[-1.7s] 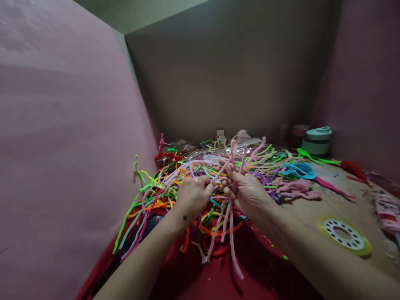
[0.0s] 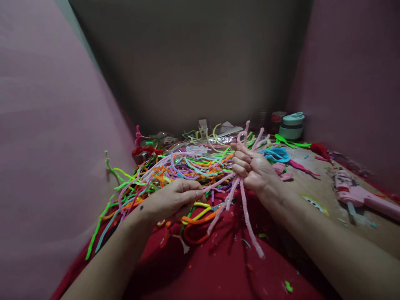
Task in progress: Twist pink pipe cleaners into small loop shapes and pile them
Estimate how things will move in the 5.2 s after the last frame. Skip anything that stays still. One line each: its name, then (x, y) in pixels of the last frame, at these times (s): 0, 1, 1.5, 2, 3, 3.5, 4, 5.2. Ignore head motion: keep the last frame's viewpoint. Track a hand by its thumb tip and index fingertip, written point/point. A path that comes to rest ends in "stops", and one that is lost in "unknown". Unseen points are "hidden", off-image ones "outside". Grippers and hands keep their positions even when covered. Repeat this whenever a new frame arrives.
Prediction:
bunch of pink pipe cleaners: (240, 177) (222, 189) (216, 185) (215, 188) (207, 189) (205, 189) (205, 189) (224, 202)
pink pipe cleaner: hidden hidden hidden hidden hidden (174, 165) (132, 139) (211, 193)
left hand: (204, 194)/(203, 204) (224, 204)/(222, 214) (216, 198)/(218, 205) (214, 201)/(217, 209) (181, 171)/(182, 173) (175, 166)/(175, 166) (142, 142)/(141, 147) (207, 199)/(203, 209)
right hand: (237, 148)/(238, 147) (222, 159)/(216, 159) (219, 166)/(212, 157) (221, 164)/(216, 158) (200, 170)/(199, 167) (199, 168)/(197, 165) (200, 169)/(197, 165) (220, 169)/(221, 171)

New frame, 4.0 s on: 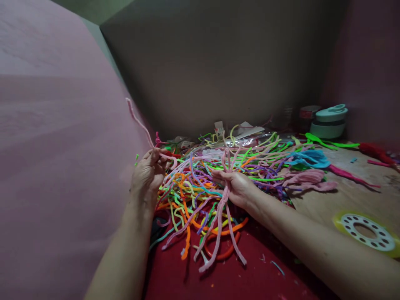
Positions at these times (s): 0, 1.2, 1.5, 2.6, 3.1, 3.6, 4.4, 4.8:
bunch of pink pipe cleaners: (226, 196) (249, 214) (269, 220) (255, 223) stops
pink pipe cleaner: (152, 147) (234, 205) (204, 194) (242, 190) (250, 193) (239, 187) (218, 188) (226, 187)
left hand: (162, 149)/(161, 154) (231, 213)/(226, 223) (206, 191)/(207, 201) (243, 205)/(238, 214) (234, 220)/(233, 229) (213, 201)/(213, 210) (180, 179)/(171, 184) (190, 180)/(185, 184)
right hand: (219, 174)/(216, 171) (243, 177)/(245, 180) (271, 200)/(259, 206) (239, 173)/(243, 179) (265, 155)/(268, 156) (276, 152)/(280, 152) (257, 169)/(260, 170) (270, 157)/(266, 157)

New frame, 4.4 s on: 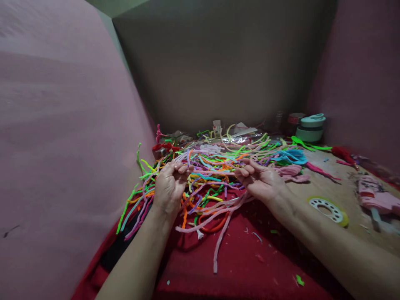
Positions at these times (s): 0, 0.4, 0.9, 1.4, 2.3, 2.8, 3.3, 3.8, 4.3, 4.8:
pink pipe cleaner: (214, 172) (220, 171) (213, 174) (211, 179) (220, 218) (222, 232) (220, 226) (224, 199) (245, 171) (250, 179)
red and yellow scissors: (215, 212) (215, 212) (215, 212) (215, 212) (218, 206) (224, 204) (199, 170) (181, 161) (206, 166) (222, 183)
left hand: (182, 164)/(174, 167) (190, 164)/(186, 168) (191, 164)/(190, 168) (197, 173)/(192, 178) (214, 206)/(216, 206) (217, 200)/(218, 202) (200, 168)/(200, 168) (190, 162)/(186, 161) (204, 168)/(201, 159) (211, 190)/(220, 174)
right hand: (247, 160)/(249, 160) (258, 150)/(255, 149) (225, 177)/(220, 176) (229, 181)/(228, 189) (230, 219)/(230, 229) (232, 227)/(231, 237) (230, 221)/(230, 231) (230, 197)/(228, 204) (243, 172)/(245, 177) (244, 176)/(246, 174)

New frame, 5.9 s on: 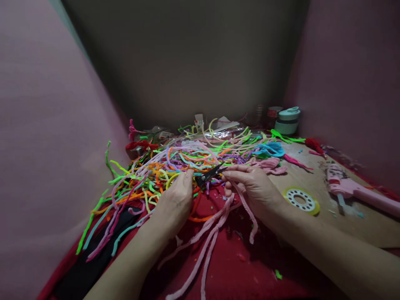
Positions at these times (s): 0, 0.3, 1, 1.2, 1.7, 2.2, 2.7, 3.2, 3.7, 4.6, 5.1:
pink pipe cleaner: (231, 178) (232, 179) (235, 172) (237, 169) (211, 193) (192, 195) (183, 197) (177, 198) (175, 201) (201, 175) (210, 185)
red and yellow scissors: (199, 182) (198, 182) (197, 183) (199, 188) (200, 215) stops
left hand: (186, 190)/(194, 171) (185, 188)/(192, 172) (188, 190)/(195, 181) (190, 193)/(196, 185) (199, 176)/(207, 181) (160, 161)/(164, 163) (148, 158)/(154, 163) (134, 158)/(140, 160) (132, 160)/(132, 158) (196, 175)/(194, 175) (212, 186)/(208, 187)
right hand: (223, 175)/(224, 171) (225, 174)/(226, 170) (231, 173)/(232, 167) (232, 167)/(235, 164) (206, 191)/(208, 194) (206, 208)/(202, 215) (201, 215)/(200, 219) (201, 214)/(202, 223) (198, 224)/(201, 237) (212, 182)/(205, 179) (210, 181)/(211, 187)

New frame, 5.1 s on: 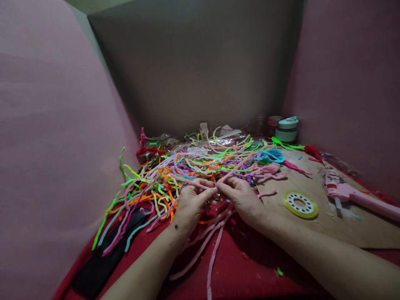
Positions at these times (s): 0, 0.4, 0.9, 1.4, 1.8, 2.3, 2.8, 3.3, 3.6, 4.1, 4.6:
pink pipe cleaner: (216, 187) (216, 188) (215, 185) (214, 185) (212, 188) (212, 187) (211, 186) (212, 188) (211, 188) (208, 189) (203, 186)
left hand: (217, 187)/(213, 188) (218, 189)/(215, 191) (221, 192)/(220, 191) (218, 187)/(214, 192) (215, 186)/(215, 191) (212, 181)/(211, 189) (215, 186)/(213, 190) (214, 184)/(212, 194) (215, 184)/(210, 195) (208, 180)/(204, 189) (206, 179)/(203, 188)
right hand: (215, 182)/(216, 189) (214, 192)/(213, 199) (219, 198)/(215, 204) (220, 202)/(216, 213) (217, 197)/(217, 206) (217, 198)/(221, 197) (214, 194)/(216, 196) (215, 199)/(215, 199) (212, 194)/(215, 202) (210, 196)/(215, 203) (203, 191)/(206, 198)

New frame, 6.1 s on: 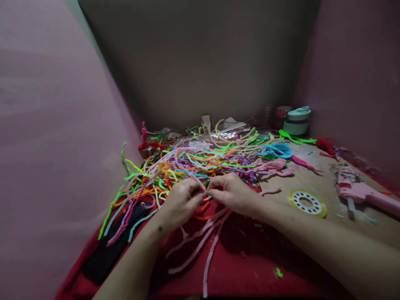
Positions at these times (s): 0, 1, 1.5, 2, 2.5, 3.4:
pink pipe cleaner: (204, 189) (205, 182) (207, 180) (206, 186) (200, 197) (206, 192)
left hand: (206, 191)/(206, 196) (206, 185)/(203, 193) (203, 183)/(205, 186) (199, 184)/(196, 193) (205, 187)/(201, 193) (204, 181)/(202, 190)
right hand: (211, 193)/(212, 201) (208, 192)/(209, 200) (203, 184)/(212, 195) (214, 172)/(208, 185) (201, 196)/(212, 205) (205, 198)/(207, 204)

